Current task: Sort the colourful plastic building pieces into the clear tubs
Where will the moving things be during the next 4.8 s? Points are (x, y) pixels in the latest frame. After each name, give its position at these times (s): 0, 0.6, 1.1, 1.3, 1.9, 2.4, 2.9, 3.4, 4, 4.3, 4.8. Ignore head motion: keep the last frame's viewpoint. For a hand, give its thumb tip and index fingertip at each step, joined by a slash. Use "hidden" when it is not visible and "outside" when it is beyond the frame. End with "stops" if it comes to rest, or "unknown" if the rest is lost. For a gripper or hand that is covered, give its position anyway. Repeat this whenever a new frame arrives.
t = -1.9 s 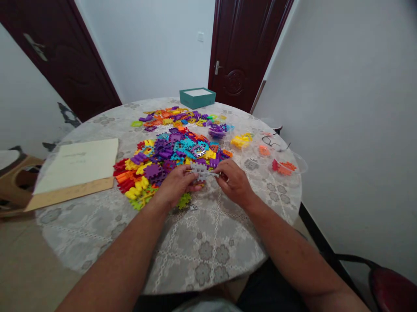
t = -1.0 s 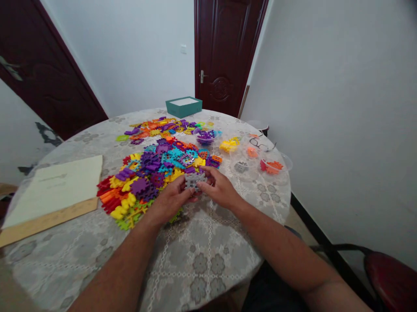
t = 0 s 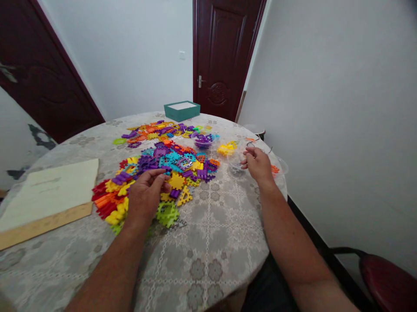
lime green gear piece: (167, 214) (167, 214) (177, 206) (191, 193) (195, 187) (171, 177) (116, 173) (145, 174) (171, 180) (173, 181) (175, 180)
lime green toothed frame piece: hidden hidden hidden hidden hidden hidden (135, 232) (167, 214) (189, 196) (187, 197) (186, 192)
silver grey gear piece: (179, 224) (179, 224) (183, 211) (185, 206) (190, 193) (191, 195) (195, 192) stops
left hand: (166, 176)/(165, 172) (147, 174)/(148, 170) (150, 175)/(152, 172) (153, 175)/(155, 172) (184, 185)/(185, 179) (167, 181)/(166, 171) (109, 178)/(107, 169) (140, 177)/(140, 167) (169, 180)/(169, 172) (171, 180)/(168, 167) (175, 179)/(172, 169)
right hand: (246, 154)/(244, 150) (183, 225)/(173, 210) (183, 223)/(176, 219) (196, 204)/(190, 202) (199, 186)/(198, 180) (191, 198)/(186, 187) (135, 259)/(127, 246) (176, 239)/(170, 232) (209, 192)/(199, 187) (200, 198)/(193, 190) (194, 199)/(191, 197)

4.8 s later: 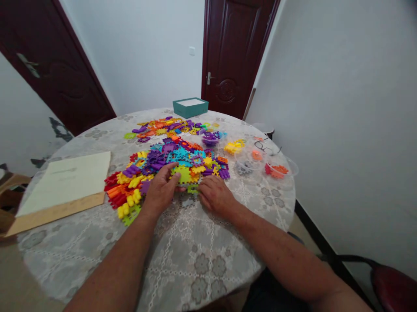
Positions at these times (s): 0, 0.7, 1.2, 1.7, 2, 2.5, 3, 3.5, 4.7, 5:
lime green gear piece: (182, 175) (194, 178) (193, 180) (196, 182) (200, 184) (238, 135) (247, 128) hidden (236, 140) (236, 140)
lime green toothed frame piece: (193, 187) (197, 183) (197, 187) (196, 185) (199, 186) (235, 135) (244, 129) hidden (237, 130) (236, 138)
left hand: (182, 174)/(180, 164) (189, 177)/(190, 171) (196, 185)/(194, 172) (197, 190)/(199, 184) (201, 191)/(202, 175) (193, 184)/(195, 182) stops
right hand: (200, 195)/(197, 192) (207, 185)/(200, 183) (208, 186)/(201, 186) (199, 193)/(199, 181) (202, 191)/(202, 185) (239, 139)/(241, 128) (251, 128)/(252, 121) (237, 142)/(234, 141) (249, 133)/(248, 133) (253, 123)/(254, 120)

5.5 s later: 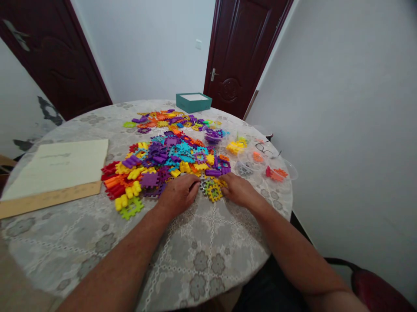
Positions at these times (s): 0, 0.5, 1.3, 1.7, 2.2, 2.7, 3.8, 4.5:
bunch of yellow toothed pieces: (214, 191) (212, 192) (208, 183) (193, 176) (190, 175) (197, 173) (196, 175) (199, 181)
lime green toothed frame piece: hidden hidden hidden (208, 189) (210, 188) (215, 177) (250, 120) (242, 138)
left hand: (199, 184)/(201, 183) (199, 185)/(200, 184) (205, 186)/(206, 177) (191, 171)/(190, 165) (186, 170)/(188, 164) (194, 175)/(191, 167) (195, 177)/(193, 169) (202, 178)/(199, 176)
right hand: (224, 189)/(217, 181) (216, 197)/(213, 188) (201, 193)/(203, 184) (212, 184)/(210, 178) (210, 194)/(208, 184) (219, 176)/(218, 181) (256, 124)/(254, 122) (201, 181)/(201, 177)

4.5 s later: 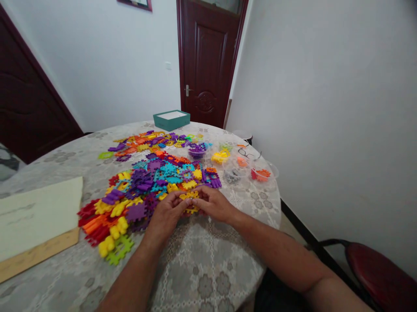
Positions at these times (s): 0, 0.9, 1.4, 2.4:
bunch of yellow toothed pieces: (190, 201) (195, 198) (223, 147) (220, 154)
right hand: (192, 200)/(191, 195) (195, 201)/(196, 194) (224, 148)/(224, 141) (216, 188)/(214, 182)

